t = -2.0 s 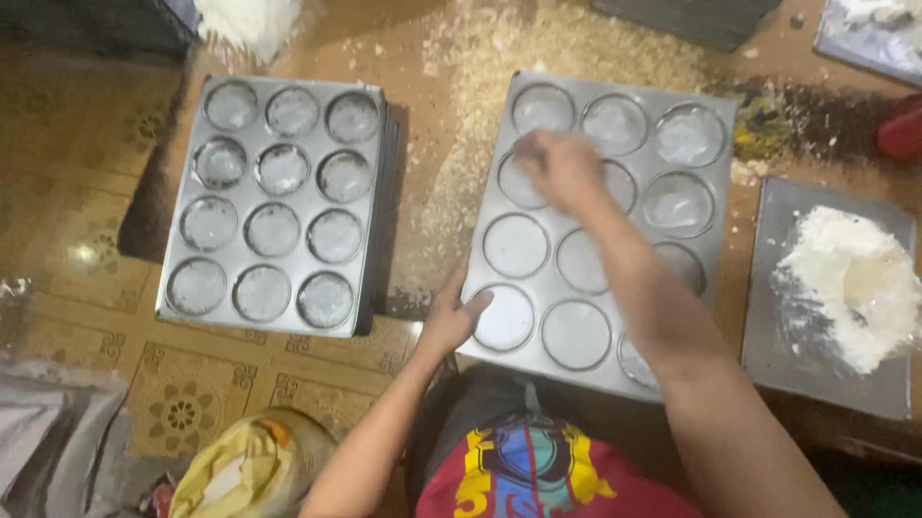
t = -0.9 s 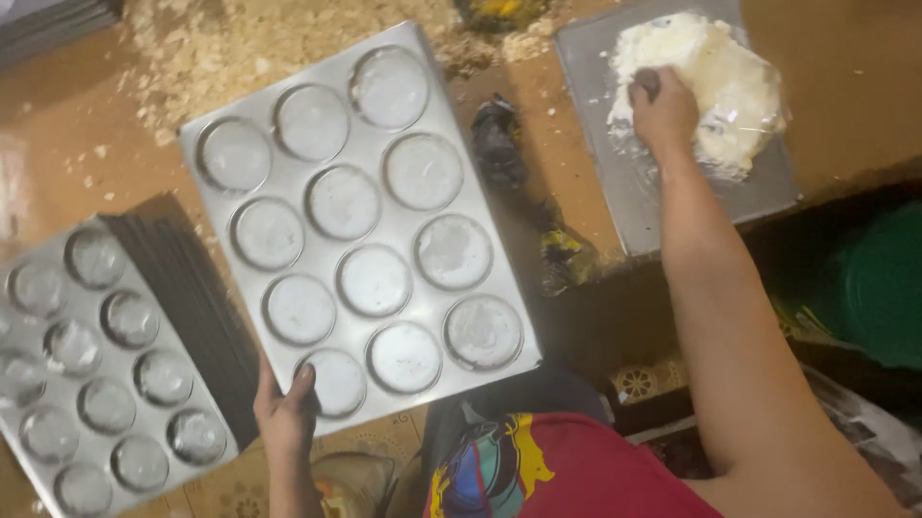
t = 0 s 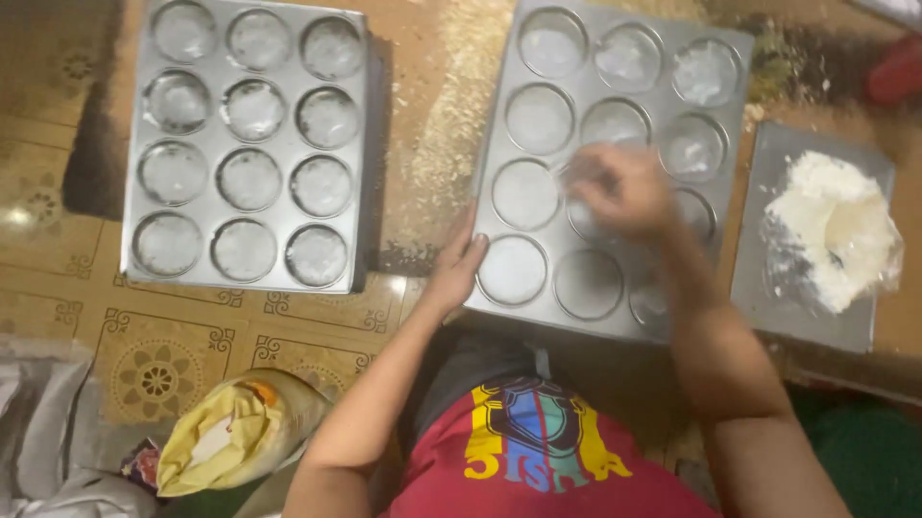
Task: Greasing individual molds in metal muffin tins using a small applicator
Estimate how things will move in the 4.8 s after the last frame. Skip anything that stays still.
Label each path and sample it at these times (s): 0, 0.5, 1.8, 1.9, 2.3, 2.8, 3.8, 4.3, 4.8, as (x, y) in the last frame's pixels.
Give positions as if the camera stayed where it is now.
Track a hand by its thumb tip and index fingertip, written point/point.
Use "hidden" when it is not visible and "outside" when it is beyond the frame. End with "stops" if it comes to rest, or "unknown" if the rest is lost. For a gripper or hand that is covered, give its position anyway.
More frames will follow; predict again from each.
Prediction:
twelve-cup metal muffin tin: (608, 173) (602, 177) (262, 153) (255, 153) (242, 139) stops
small dark greasing pad: (588, 177) hidden (647, 272) (659, 286) (830, 256) (797, 259) stops
yellow-handled scraper: (703, 286) (703, 286) (703, 286) (703, 286) (703, 286) (703, 286) (565, 232) (475, 237) (563, 299)
left hand: (484, 238)/(478, 203) (478, 235)/(457, 207) (134, 230)/(125, 224) (136, 239)/(134, 250) (204, 202)/(143, 193) (494, 228)/(452, 196) (498, 259)/(466, 209) (496, 276)/(451, 212) (509, 246)/(455, 205)
right hand: (569, 182)/(570, 161) (498, 323)/(495, 304) (634, 282)/(642, 259) (649, 296)/(656, 276) (829, 252)/(846, 254) (739, 239)/(759, 242) (554, 245)/(567, 235) (476, 257)/(471, 246) (555, 305)/(549, 294)

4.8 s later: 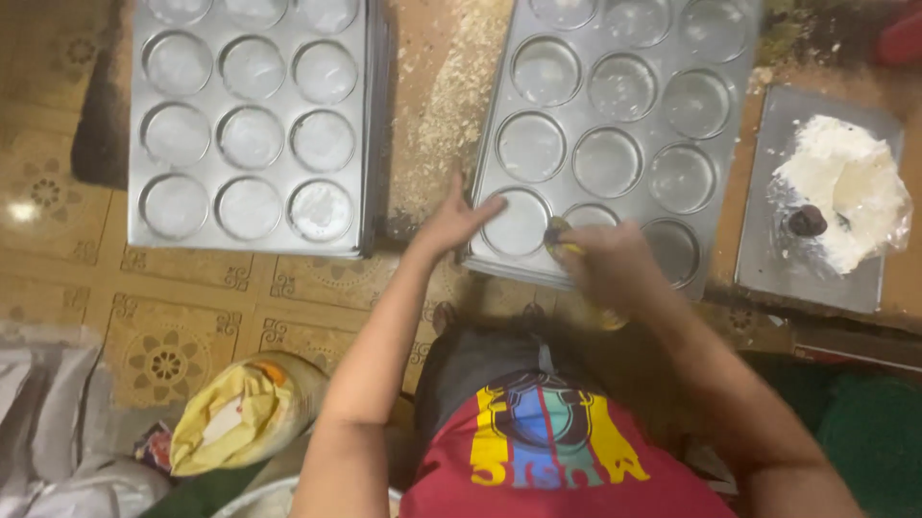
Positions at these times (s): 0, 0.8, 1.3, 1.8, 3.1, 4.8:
yellow-handled scraper: (573, 252) (560, 168) (695, 160) (623, 150) (678, 85) (581, 56)
left hand: (520, 197)/(464, 163) (507, 150)/(489, 111) (509, 139)/(490, 104) (517, 122)/(495, 82) (526, 119)/(500, 84) (512, 124)/(495, 89)
right hand: (566, 258)/(560, 246) (562, 133)/(578, 136) (703, 132)/(715, 124) (627, 113)/(635, 106) (665, 72)/(685, 68) (575, 21)/(577, 26)

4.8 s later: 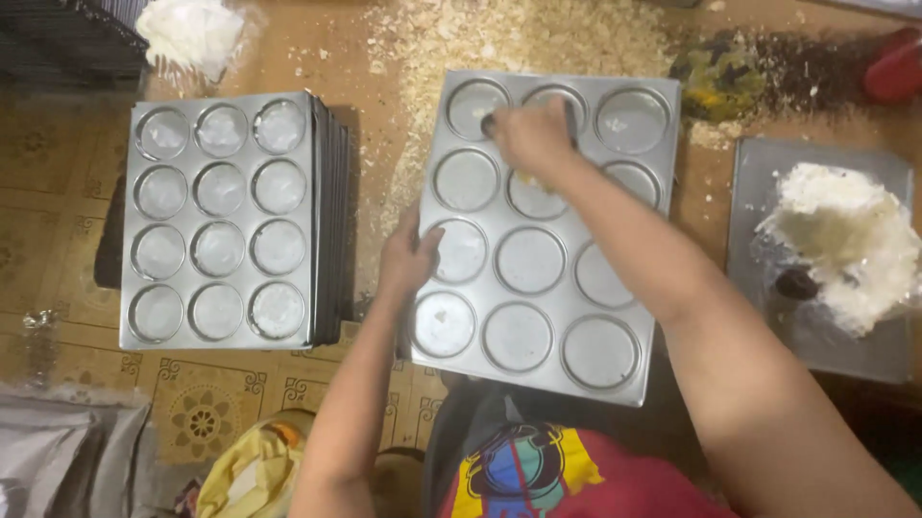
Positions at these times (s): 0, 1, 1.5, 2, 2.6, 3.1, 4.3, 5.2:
yellow-handled scraper: (513, 152) (622, 119) (641, 162) (650, 149) (550, 138) (492, 133) (587, 242) (624, 329)
right hand: (503, 122)/(507, 124) (623, 72)/(625, 78) (625, 134)/(623, 134) (616, 129)/(612, 131) (518, 119)/(519, 124) (470, 100)/(474, 107) (564, 212)/(559, 204) (606, 294)/(600, 287)

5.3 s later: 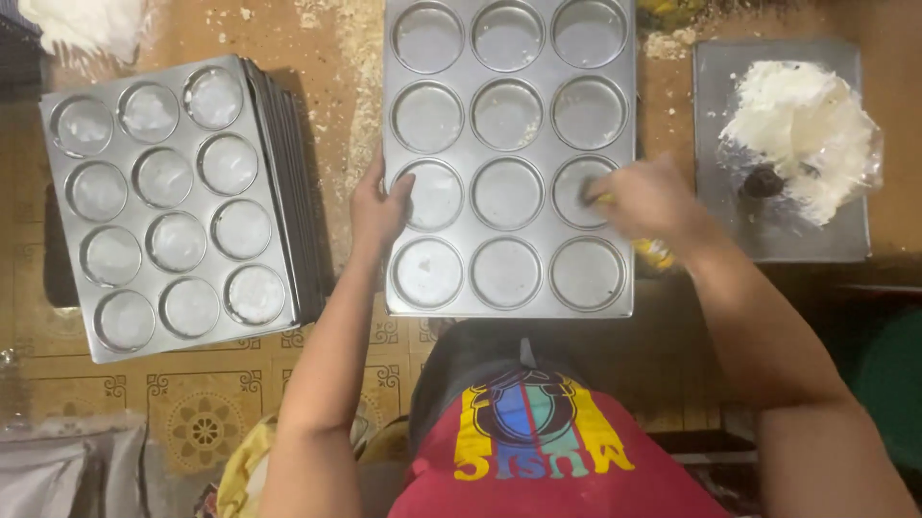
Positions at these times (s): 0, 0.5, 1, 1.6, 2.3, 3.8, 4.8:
twelve-cup metal muffin tin: (507, 154) (503, 156) (499, 155) (503, 152) (498, 149) (300, 49) hidden
yellow-handled scraper: (631, 230) (542, 197) (476, 294) (534, 310) (497, 208) (666, 280) (643, 246)
left hand: (412, 176)/(383, 140) (403, 172)/(380, 143) (407, 182)/(377, 141) (406, 176)/(378, 141) (406, 177)/(376, 144) (287, 98)/(270, 60) unknown
right hand: (595, 206)/(595, 203) (514, 202)/(520, 198) (444, 268)/(447, 270) (514, 300)/(522, 301) (494, 227)/(502, 228) (673, 244)/(677, 241) (758, 171)/(765, 165)

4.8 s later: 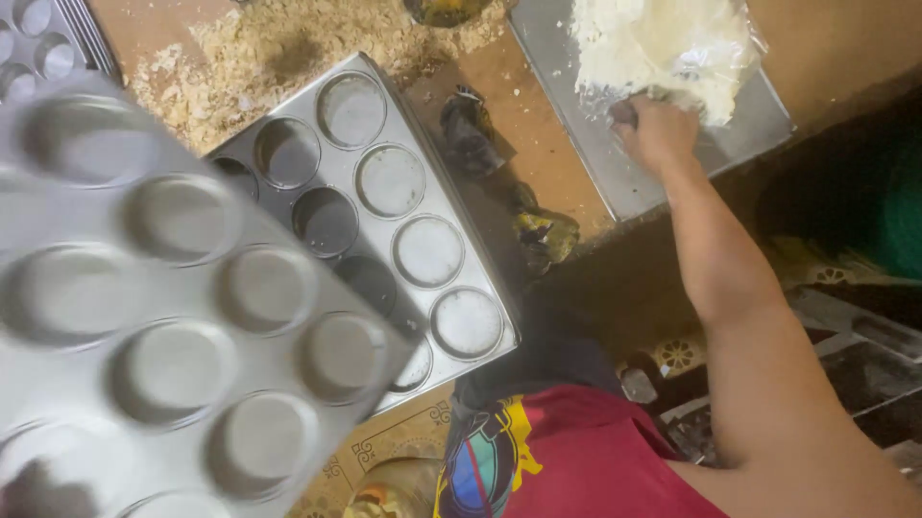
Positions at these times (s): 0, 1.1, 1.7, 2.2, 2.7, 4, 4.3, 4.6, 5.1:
twelve-cup metal muffin tin: hidden (315, 277) (317, 277) (326, 274) (317, 280) (327, 272) (338, 258) (339, 252) (324, 255)
small dark greasing pad: (625, 112) (442, 321) (404, 288) (362, 213) (293, 142) (225, 297) (377, 160) (602, 48) (521, 70)
right hand: (617, 116)/(625, 103) (444, 340)/(432, 318) (409, 292)/(388, 273) (364, 210)/(350, 194) (300, 142)/(297, 119) (236, 297)/(234, 281) (367, 178)/(368, 153) (591, 66)/(592, 57) (512, 92)/(526, 89)

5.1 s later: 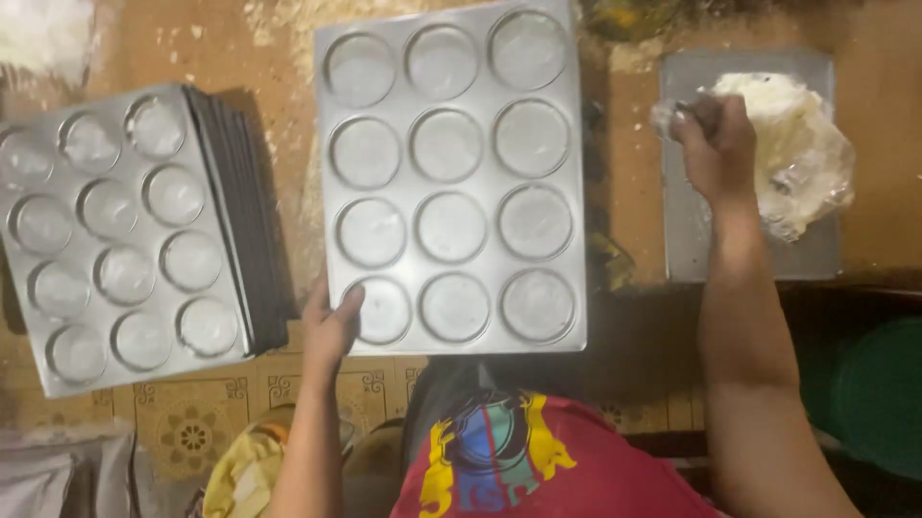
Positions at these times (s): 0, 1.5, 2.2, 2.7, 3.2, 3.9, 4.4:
twelve-cup metal muffin tin: (448, 186) (460, 183) (452, 191) (309, 201) (148, 237) (116, 253) (116, 253)
small dark greasing pad: (693, 117) (367, 254) (465, 334) (451, 237) (467, 275) (740, 209) (729, 215)
left hand: (372, 286)/(341, 258) (310, 291)/(328, 271) (350, 313)/(321, 276) (173, 333)/(154, 304) (44, 354)/(23, 340) (291, 311)/(256, 280) (364, 298)/(343, 275)
right hand: (672, 130)/(683, 134) (353, 282)/(346, 266) (454, 352)/(448, 340) (406, 268)/(405, 243) (422, 301)/(425, 278) (731, 210)/(750, 201) (604, 253)/(606, 252)

